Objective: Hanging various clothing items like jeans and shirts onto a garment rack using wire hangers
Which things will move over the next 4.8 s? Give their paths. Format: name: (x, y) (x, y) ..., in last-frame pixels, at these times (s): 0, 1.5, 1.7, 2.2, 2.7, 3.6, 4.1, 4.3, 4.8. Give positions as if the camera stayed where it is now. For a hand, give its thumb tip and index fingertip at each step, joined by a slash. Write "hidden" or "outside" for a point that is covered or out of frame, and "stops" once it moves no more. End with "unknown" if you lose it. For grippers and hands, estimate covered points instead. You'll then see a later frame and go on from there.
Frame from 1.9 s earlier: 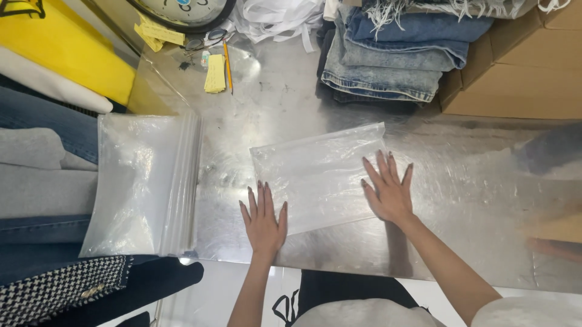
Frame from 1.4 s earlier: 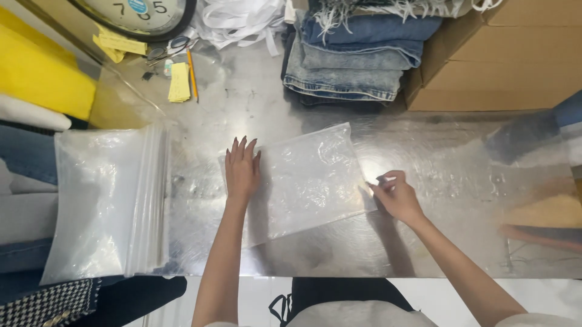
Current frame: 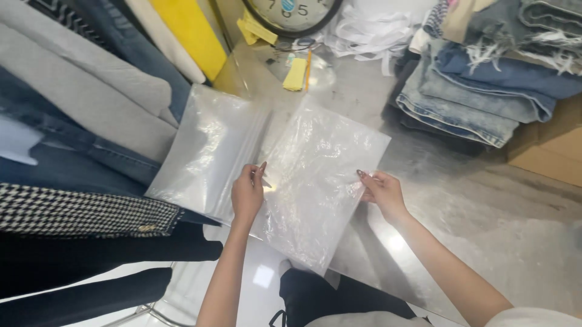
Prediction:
clear plastic zip bag: (316, 182) (218, 155) (218, 153) (212, 144) (220, 138) (220, 138) (220, 138) (220, 138) hidden
dark gray frayed denim shorts: (532, 27) (532, 27) (532, 27) (532, 27) (532, 27) (532, 27) (532, 27) outside outside
left hand: (259, 170)/(261, 174) (240, 174)/(227, 157) (244, 182)/(237, 158) (249, 189)/(238, 156) (254, 170)/(253, 159) (436, 129)/(422, 157) outside outside outside
right hand: (363, 176)/(363, 176) (220, 148)/(214, 133) (219, 141)/(219, 123) (271, 108)/(275, 85) (338, 163)/(334, 150) (544, 225)/(531, 216) outside (565, 81)/outside outside

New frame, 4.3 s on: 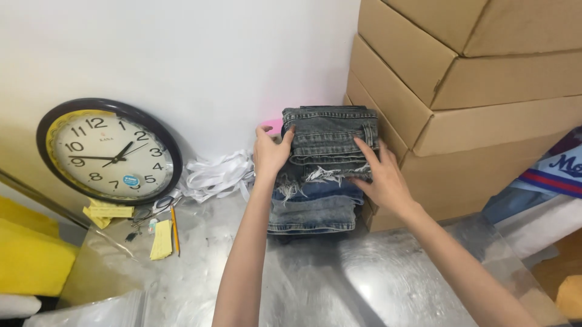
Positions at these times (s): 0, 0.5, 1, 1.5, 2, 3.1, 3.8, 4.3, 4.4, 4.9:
dark gray frayed denim shorts: (327, 144) (336, 147) (392, 209) outside outside outside outside outside outside outside
left hand: (294, 129)/(271, 129) (313, 127)/(302, 137) (343, 153)/(350, 156) outside outside outside outside outside outside outside
right hand: (352, 182)/(356, 139) (365, 181)/(370, 136) (494, 240)/(549, 195) outside outside outside outside outside outside unknown

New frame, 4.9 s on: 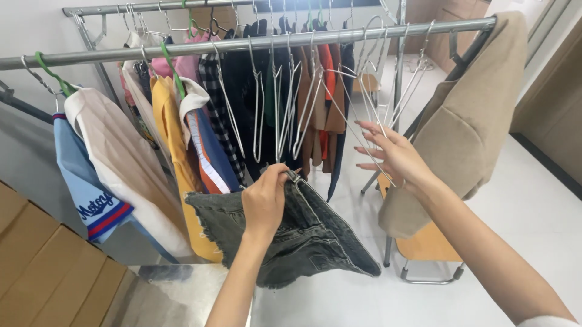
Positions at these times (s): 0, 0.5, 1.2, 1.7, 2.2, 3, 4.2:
dark gray frayed denim shorts: (284, 232) (326, 258) (321, 295) (340, 302) (351, 301) (325, 250) (351, 258)
silver wire hanger: (366, 118) (465, 206) (452, 244) (451, 244) (445, 225) (442, 179) (338, 172)
left hand: (285, 169)/(289, 168) (293, 171)/(301, 157) (281, 195)/(297, 194) (321, 208)/(331, 209) (313, 210)/(329, 182) (298, 156)/(306, 159) (193, 199)/(204, 199)
right hand: (381, 144)/(369, 125) (546, 254)/(493, 242) (537, 277)/(496, 283) (459, 232)/(445, 234) (476, 202)/(486, 228) (415, 249)/(420, 256) (475, 199)/(469, 182)

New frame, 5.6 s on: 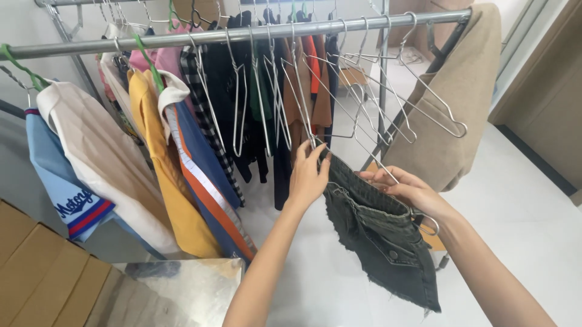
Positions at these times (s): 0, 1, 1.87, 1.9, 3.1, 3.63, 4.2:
dark gray frayed denim shorts: (380, 232) (331, 155) (365, 144) stops
silver wire hanger: (362, 150) (322, 93) hidden hidden hidden hidden hidden
left hand: (329, 158)/(326, 145) (318, 152)/(319, 140) outside outside outside outside outside
right hand: (387, 190)/(375, 177) (327, 111)/(323, 101) (203, 285)/(182, 288) (187, 299)/(165, 303) outside outside outside

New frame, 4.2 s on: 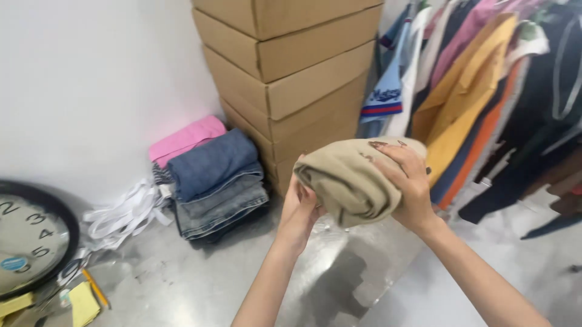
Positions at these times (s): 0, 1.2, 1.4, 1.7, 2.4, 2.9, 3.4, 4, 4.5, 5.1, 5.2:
khaki trousers: (356, 180) outside outside outside outside outside outside outside outside outside outside
left hand: (312, 185)/(302, 158) (581, 221)/outside outside outside outside outside outside outside outside outside outside
right hand: (373, 187)/(369, 160) outside outside outside outside outside outside outside outside outside outside

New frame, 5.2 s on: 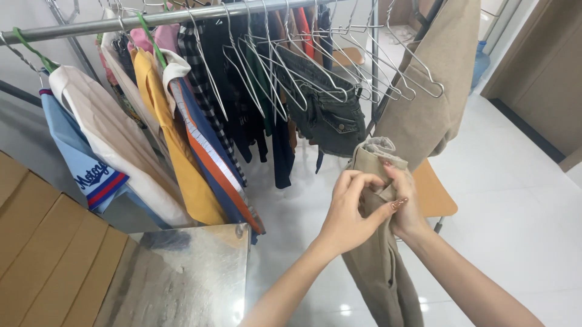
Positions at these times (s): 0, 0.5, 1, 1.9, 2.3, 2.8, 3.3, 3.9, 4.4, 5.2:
khaki trousers: (382, 241) (337, 235) (312, 193) (304, 163) (307, 179) (299, 206) (320, 228) (381, 240) (371, 248) (363, 249)
silver wire hanger: (373, 62) (373, 62) (373, 62) (354, 46) (410, 78) (423, 163) (430, 146) (450, 141) (444, 143) (410, 170)
left hand: (396, 207)/(381, 185) (359, 191)/(352, 189) (272, 121)/(272, 130) (291, 99)/(294, 112) (300, 115)/(300, 130) (280, 131)/(297, 119) (297, 141)/(293, 151) (358, 156)/(366, 167) (371, 173)/(388, 161) (361, 148)/(373, 149)
right hand: (391, 163)/(386, 157) (379, 171)/(368, 164) (398, 150)/(402, 166) (362, 56)/(362, 64) (445, 110)/(424, 105) (483, 189)/(449, 199) (500, 148)/(476, 146) (488, 106)/(478, 136) (477, 106)/(463, 132) (432, 140)/(428, 160)

